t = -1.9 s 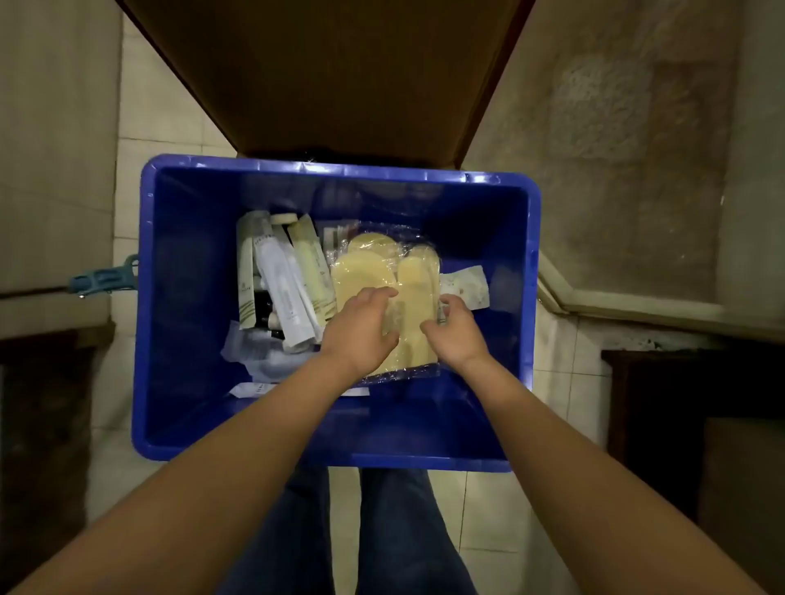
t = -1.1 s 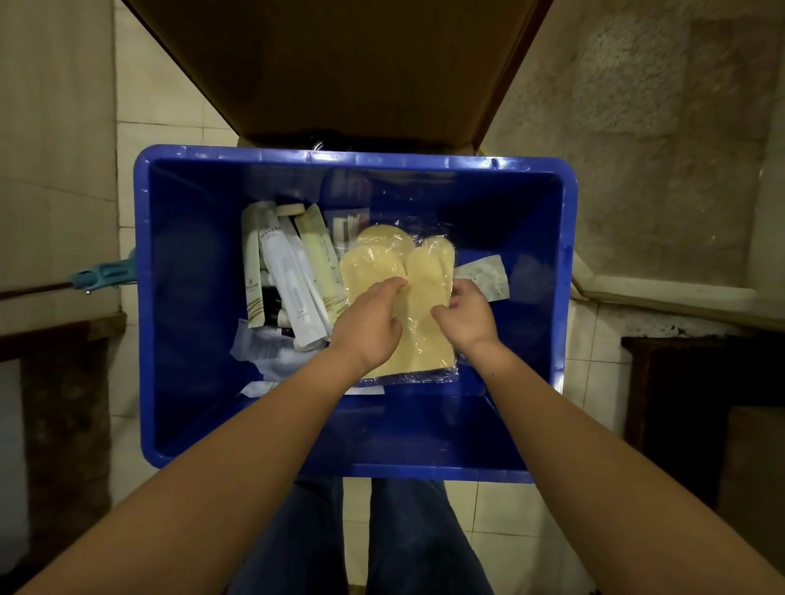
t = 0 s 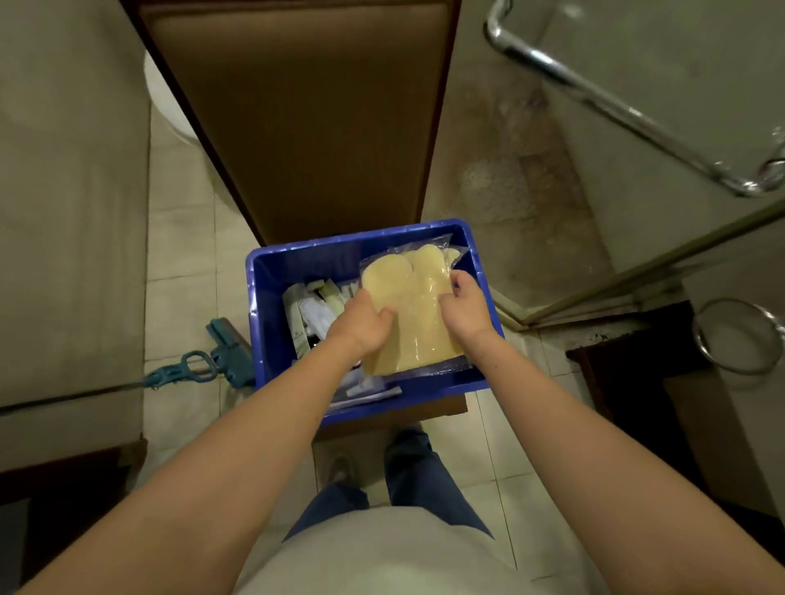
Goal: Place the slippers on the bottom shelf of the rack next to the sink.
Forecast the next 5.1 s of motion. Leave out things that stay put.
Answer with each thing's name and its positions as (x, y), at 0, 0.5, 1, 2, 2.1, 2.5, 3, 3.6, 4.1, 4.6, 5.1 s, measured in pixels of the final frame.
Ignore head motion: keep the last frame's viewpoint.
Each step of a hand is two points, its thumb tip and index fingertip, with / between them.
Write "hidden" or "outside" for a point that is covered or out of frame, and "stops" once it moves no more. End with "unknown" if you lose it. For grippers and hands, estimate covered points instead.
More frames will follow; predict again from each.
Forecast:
yellow slippers in clear wrap: (412, 309) (425, 296) (523, 343) outside outside outside outside outside outside outside outside
left hand: (391, 305)/(375, 300) (389, 262)/(383, 264) (489, 295)/(486, 290) outside outside outside outside outside outside outside outside
right hand: (441, 291)/(435, 276) (477, 283)/(472, 267) (559, 364)/(632, 322) outside outside outside outside outside outside outside outside

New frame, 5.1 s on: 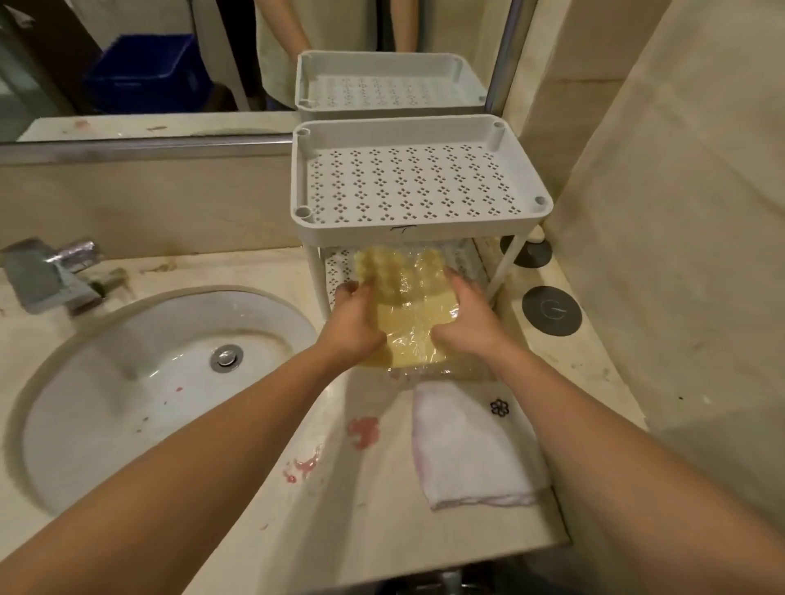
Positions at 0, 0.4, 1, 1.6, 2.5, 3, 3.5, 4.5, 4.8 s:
yellow slippers in clear wrap: (406, 307) (396, 283) (381, 275) (375, 274) (374, 275) (377, 275) (372, 280) stops
left hand: (374, 334)/(370, 273) (368, 297)/(356, 248) (363, 288)/(348, 253) (356, 297)/(335, 271) (357, 294)/(355, 253) (366, 308)/(370, 269) (356, 339)/(349, 301) (28, 591)/outside outside
right hand: (437, 331)/(447, 266) (419, 298)/(433, 241) (403, 283)/(411, 238) (397, 296)/(401, 253) (385, 306)/(389, 258) (400, 301)/(403, 263) (398, 343)/(399, 294) (107, 547)/(78, 472) outside

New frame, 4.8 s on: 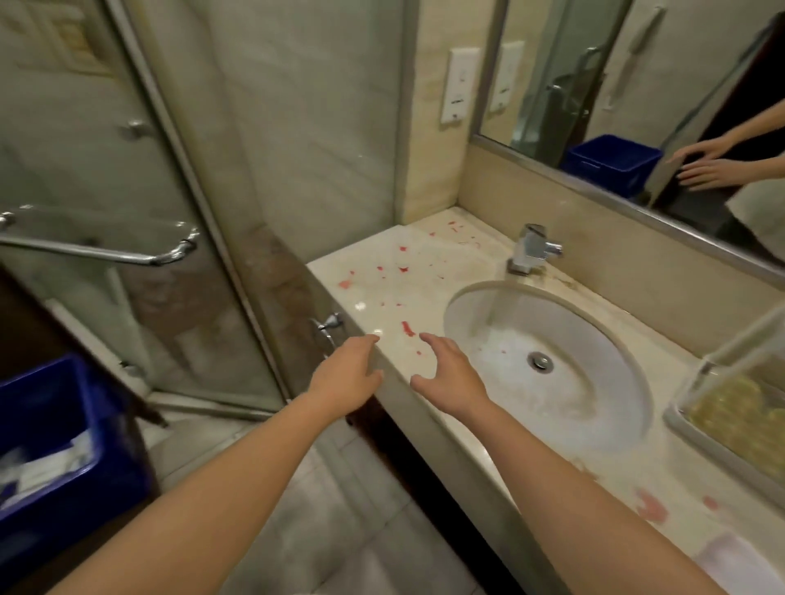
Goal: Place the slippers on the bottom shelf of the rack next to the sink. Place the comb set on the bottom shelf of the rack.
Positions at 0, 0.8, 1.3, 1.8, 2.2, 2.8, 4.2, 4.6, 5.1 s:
cream striped comb set packets: hidden (71, 450) (71, 450) (71, 450) (71, 450) (71, 450) (73, 441) (29, 431) outside
left hand: (382, 367)/(378, 332) (117, 429)/(98, 386) outside outside outside outside (48, 457)/(66, 440) (13, 436)/(15, 437) outside
right hand: (414, 376)/(420, 331) (156, 420)/(160, 366) (24, 449)/(14, 395) outside outside outside (99, 429)/(95, 433) (52, 421)/(47, 413) (5, 391)/(5, 379)

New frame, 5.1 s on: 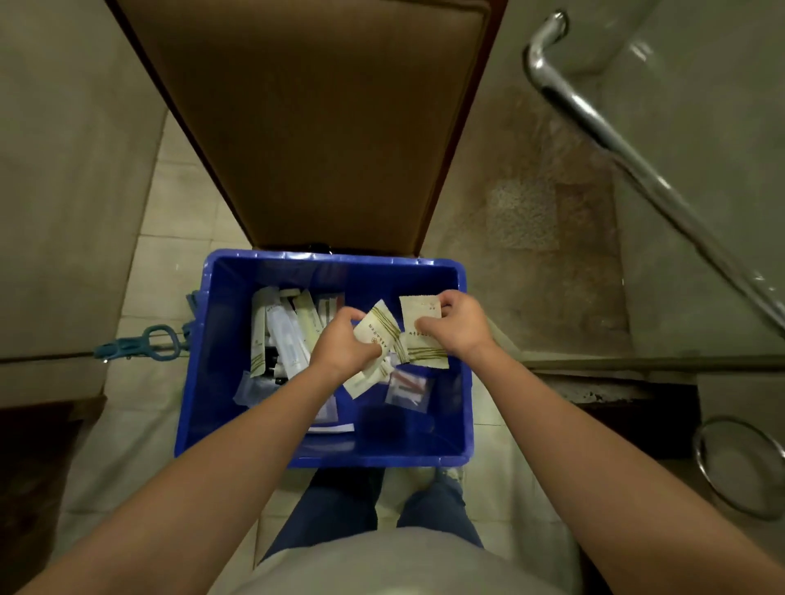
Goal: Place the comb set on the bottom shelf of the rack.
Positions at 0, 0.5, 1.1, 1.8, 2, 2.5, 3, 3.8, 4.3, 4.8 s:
cream striped comb set packets: (402, 334) (485, 356) (714, 593) outside outside outside outside outside outside outside
left hand: (379, 348)/(368, 322) (453, 355)/(458, 344) (692, 545)/(666, 462) outside outside outside outside outside outside outside
right hand: (417, 325)/(423, 311) (521, 356)/(507, 350) outside outside outside outside outside outside outside outside

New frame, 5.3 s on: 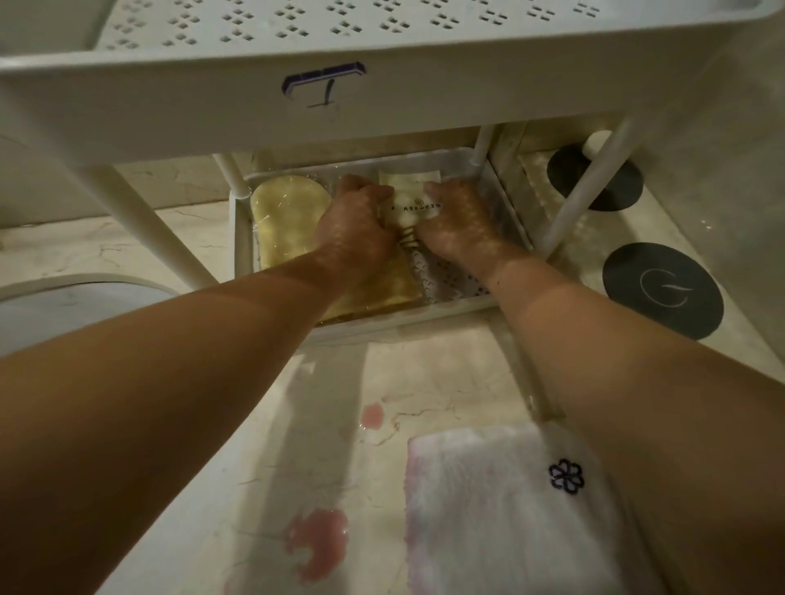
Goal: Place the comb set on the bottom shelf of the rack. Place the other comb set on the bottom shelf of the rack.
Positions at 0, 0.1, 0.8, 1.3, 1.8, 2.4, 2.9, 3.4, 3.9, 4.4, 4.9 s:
cream striped comb set packets: (410, 209) (409, 208) (422, 207) (402, 228) (402, 228) (402, 228) hidden hidden hidden hidden hidden
left hand: (394, 223)/(386, 185) (393, 223)/(385, 187) (392, 252)/(382, 198) (264, 427)/(244, 315) outside unknown
right hand: (421, 221)/(425, 183) (418, 220)/(421, 188) (429, 239)/(434, 190) (349, 439)/(335, 322) outside outside unknown

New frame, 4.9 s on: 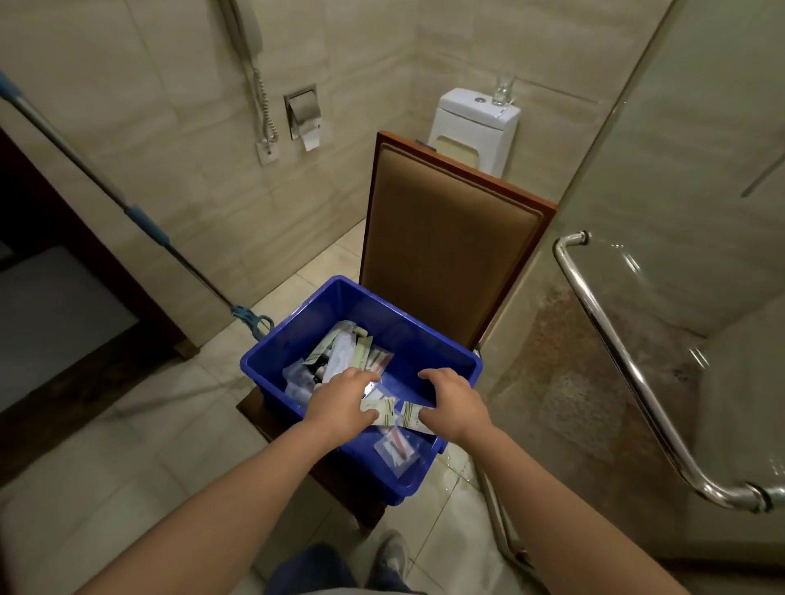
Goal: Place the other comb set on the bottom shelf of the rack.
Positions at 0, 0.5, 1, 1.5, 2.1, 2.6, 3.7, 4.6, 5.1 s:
cream striped comb set packets: (397, 412) (397, 412) (397, 412) (395, 411) (396, 394) (394, 368) (469, 395) outside outside
left hand: (379, 407)/(380, 371) (378, 402)/(381, 373) (374, 409)/(383, 387) (366, 421)/(391, 395) (377, 391)/(383, 388) (384, 362)/(384, 356) (466, 375)/(475, 373) outside unknown
right hand: (422, 408)/(419, 369) (424, 407)/(421, 380) (417, 409)/(414, 392) (412, 426)/(415, 401) (418, 401)/(417, 392) (404, 382)/(406, 371) (473, 408)/(483, 397) outside unknown

